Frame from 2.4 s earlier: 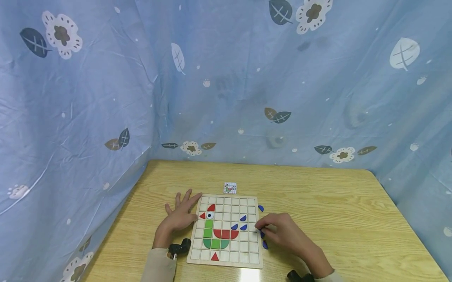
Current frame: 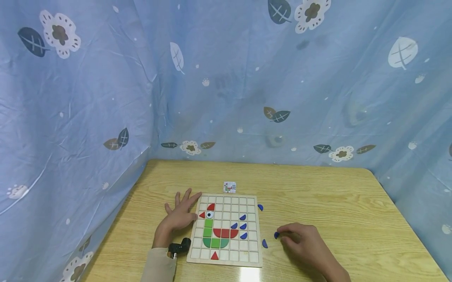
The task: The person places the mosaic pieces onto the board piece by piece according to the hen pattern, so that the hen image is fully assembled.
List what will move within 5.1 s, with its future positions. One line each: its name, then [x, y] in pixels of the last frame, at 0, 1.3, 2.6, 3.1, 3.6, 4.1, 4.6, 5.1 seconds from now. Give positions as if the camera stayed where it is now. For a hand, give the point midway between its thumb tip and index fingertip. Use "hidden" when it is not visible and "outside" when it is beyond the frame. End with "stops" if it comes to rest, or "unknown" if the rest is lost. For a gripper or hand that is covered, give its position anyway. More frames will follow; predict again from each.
blue semicircle mosaic piece: [277, 235] [274, 235] [258, 220] [251, 216] stops
right hand: [281, 238] [274, 236] [258, 222] [251, 217] [249, 219] [264, 212] [266, 222] [269, 244]

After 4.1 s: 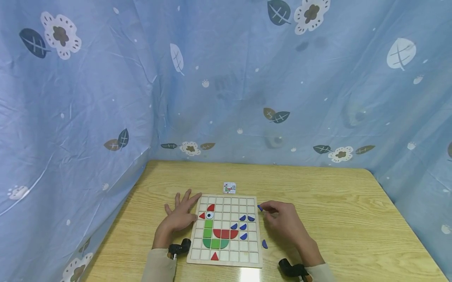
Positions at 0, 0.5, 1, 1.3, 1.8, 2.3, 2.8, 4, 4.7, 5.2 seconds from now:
blue semicircle mosaic piece: [264, 244] [264, 244] [264, 244] [264, 243] [263, 243] [261, 231] [252, 226] stops
blue semicircle mosaic piece: [260, 208] [260, 208] [260, 208] [260, 208] [260, 208] [260, 208] [260, 208] [261, 208] [267, 223] [268, 225]
right hand: [264, 212] [266, 223] [269, 245] [264, 246] [262, 246] [260, 234] [252, 227] [259, 210] [266, 226] [268, 235]

